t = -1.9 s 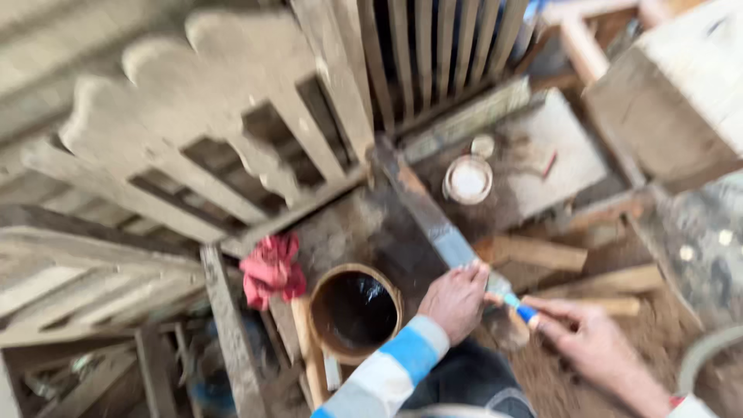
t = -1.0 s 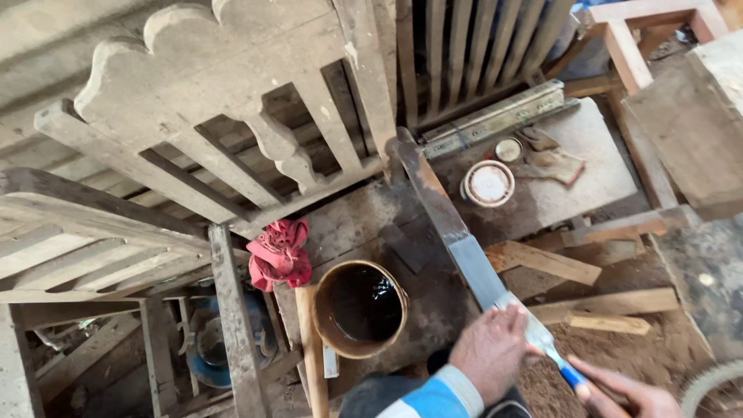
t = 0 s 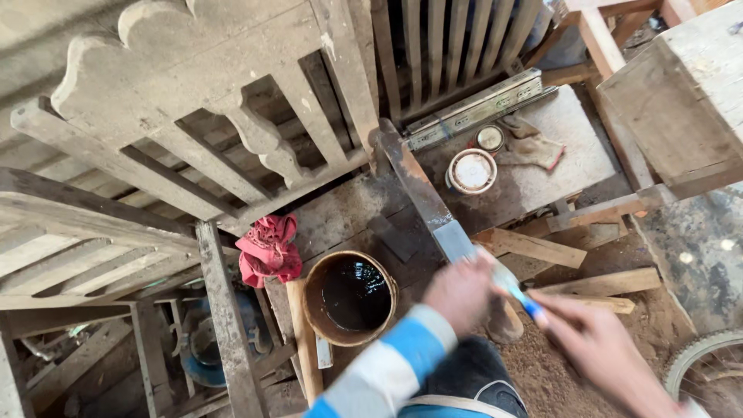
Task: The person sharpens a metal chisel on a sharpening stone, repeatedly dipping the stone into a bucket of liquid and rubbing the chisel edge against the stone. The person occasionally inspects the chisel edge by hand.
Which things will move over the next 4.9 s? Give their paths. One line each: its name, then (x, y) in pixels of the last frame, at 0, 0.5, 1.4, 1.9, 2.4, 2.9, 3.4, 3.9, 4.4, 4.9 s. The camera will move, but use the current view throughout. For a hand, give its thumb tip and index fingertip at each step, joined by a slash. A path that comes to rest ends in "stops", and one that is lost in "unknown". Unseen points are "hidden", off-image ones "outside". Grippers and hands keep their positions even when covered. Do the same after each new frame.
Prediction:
metal chisel with blue-collared handle: (518, 294) (497, 268) (530, 342) (523, 351) (511, 318) (481, 276) (465, 250) (442, 298) (417, 303) (381, 317)
left hand: (493, 287)/(482, 272) (488, 265)/(474, 248) (502, 334)/(493, 309) (505, 342)/(480, 308) (479, 319)/(475, 303) (459, 287)/(451, 260) (443, 260)/(440, 242) (383, 245)/(382, 231) (336, 249)/(354, 256) (336, 272)/(350, 278)
right hand: (540, 314)/(532, 298) (517, 291)/(510, 276) (546, 363)/(542, 332) (544, 353)/(537, 329) (531, 344)/(522, 328) (498, 296)/(493, 278) (479, 263)/(479, 267) (488, 341)/(479, 300) (439, 341)/(438, 314) (392, 336)/(398, 325)

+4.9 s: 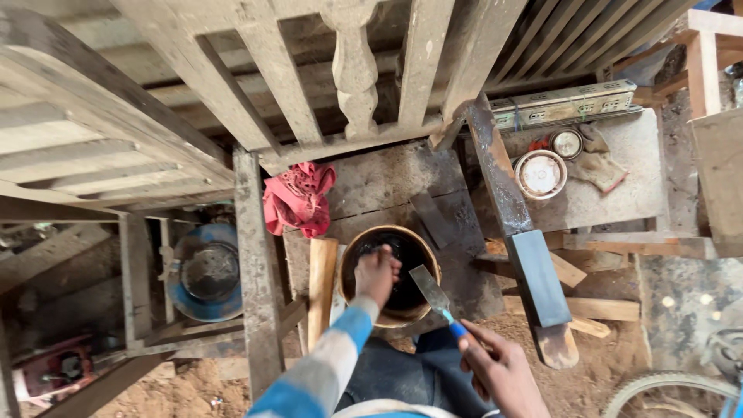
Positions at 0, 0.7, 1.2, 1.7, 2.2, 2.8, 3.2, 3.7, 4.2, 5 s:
metal chisel with blue-collared handle: (446, 313) (444, 326) (465, 322) (595, 338) (639, 354) (643, 357) (636, 362) (654, 368) (634, 371) (611, 297)
left hand: (385, 247)/(395, 255) (387, 260)/(389, 273) (455, 324)/(451, 294) (556, 272)/(559, 280) (682, 331)/(686, 307) (702, 320)/(695, 283) (693, 279)/(684, 295) (711, 295)/(711, 303) (729, 318)/(721, 299) (651, 213)/(647, 201)
right hand: (461, 339)/(460, 324) (461, 355)/(462, 326) (523, 381)/(484, 324) (609, 404)/(642, 373) (580, 387)/(630, 357) (578, 386)/(630, 356) (580, 389)/(624, 354) (578, 388)/(628, 351) (568, 398)/(574, 342) (606, 350)/(561, 281)

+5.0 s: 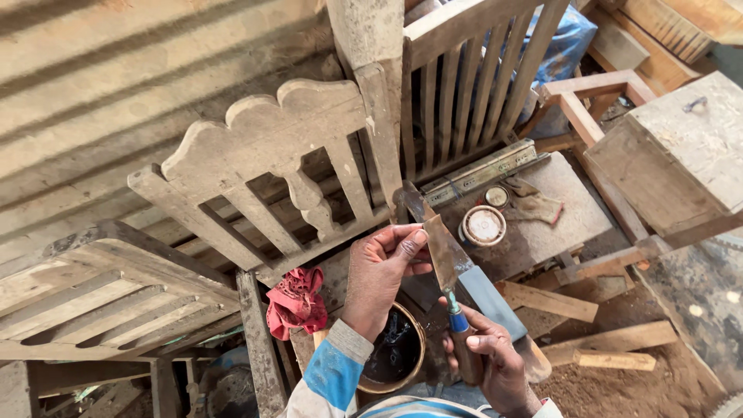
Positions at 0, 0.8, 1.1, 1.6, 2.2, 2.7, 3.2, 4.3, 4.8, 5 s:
metal chisel with blue-collared handle: (452, 297) (455, 318) (465, 311) (485, 311) (490, 312) (516, 319) (547, 334) (563, 324) (559, 313) (559, 316)
left hand: (421, 235)/(427, 229) (459, 263)/(446, 254) (463, 266)/(458, 254) (435, 274)/(436, 273) (424, 291)/(428, 279) (451, 301)/(447, 305) (489, 331)/(484, 332) (514, 339)/(506, 323) (505, 324)/(495, 304) (507, 324)/(498, 310)
right hand: (476, 340)/(445, 302) (464, 327)/(422, 351) (481, 317)/(441, 330) (519, 313)/(504, 311) (517, 306)/(507, 302) (534, 310)/(524, 305) (557, 319)/(545, 313) (567, 306)/(552, 306) (563, 300)/(549, 296) (565, 303)/(550, 297)

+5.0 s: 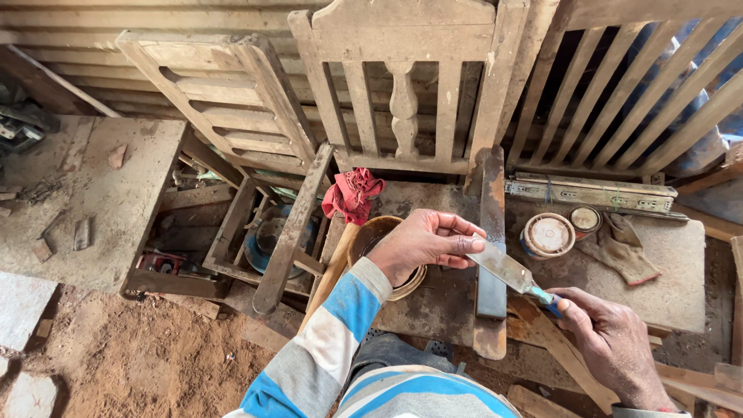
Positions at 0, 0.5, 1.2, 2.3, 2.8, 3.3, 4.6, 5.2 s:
metal chisel with blue-collared handle: (536, 291) (542, 289) (518, 296) (514, 299) (517, 296) (504, 284) (493, 351) (492, 355)
left hand: (476, 243)/(481, 239) (469, 227)/(486, 231) (469, 231)/(485, 230) (477, 230)/(492, 233) (474, 230)/(490, 235) (463, 210)/(480, 220) (466, 327)/(485, 307) (477, 345)/(491, 316)
right hand: (558, 297)/(550, 292) (566, 295)/(553, 285) (542, 302)/(508, 305) (533, 300)/(494, 309) (536, 300)/(502, 306) (526, 290)/(494, 295) (484, 394)/(515, 379) (492, 388)/(505, 382)

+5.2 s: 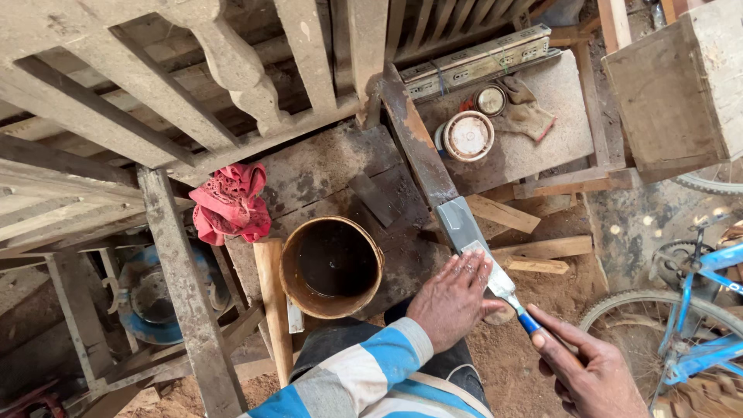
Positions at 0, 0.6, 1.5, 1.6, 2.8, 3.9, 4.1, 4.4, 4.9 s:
metal chisel with blue-collared handle: (514, 303) (495, 260) (519, 288) (510, 262) (493, 253) (501, 257) (518, 310) (494, 250) (493, 264)
left hand: (502, 309)/(484, 260) (469, 250)/(469, 218) (496, 289)/(494, 274) (485, 260)/(493, 263) (484, 252)/(467, 218) (492, 255)/(474, 217) (502, 305)/(483, 268) (480, 244)/(463, 217) (468, 262)/(464, 243)
right hand: (538, 338)/(534, 315) (521, 285)/(517, 270) (539, 313)/(537, 291) (529, 293)/(528, 273) (515, 288)/(512, 266) (520, 285)/(520, 265) (536, 330)/(529, 303) (518, 284)/(513, 261) (519, 295)/(513, 273)

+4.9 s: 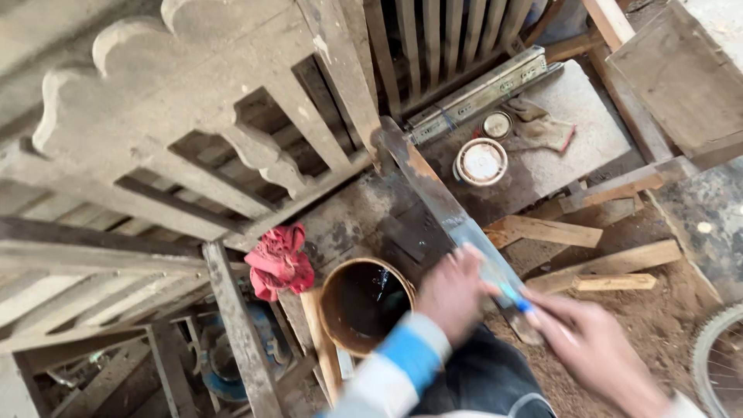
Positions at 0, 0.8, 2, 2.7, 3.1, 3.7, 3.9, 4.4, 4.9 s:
metal chisel with blue-collared handle: (510, 291) (519, 307) (543, 335) (573, 360) (545, 321) (547, 331) (536, 312) (578, 379) (573, 371)
left hand: (483, 292)/(480, 274) (496, 308)/(475, 280) (505, 324)/(495, 286) (544, 345)/(521, 300) (515, 326)/(503, 303) (525, 325)/(498, 282) (515, 315)/(493, 278) (559, 363)/(524, 316) (556, 364)/(521, 318)
right hand: (538, 321)/(533, 299) (542, 332)/(536, 304) (560, 340)/(552, 315) (579, 352)/(571, 327) (564, 326)/(554, 300) (554, 327)/(545, 303) (552, 320)/(543, 295) (574, 361)/(562, 331) (560, 345)/(549, 312)

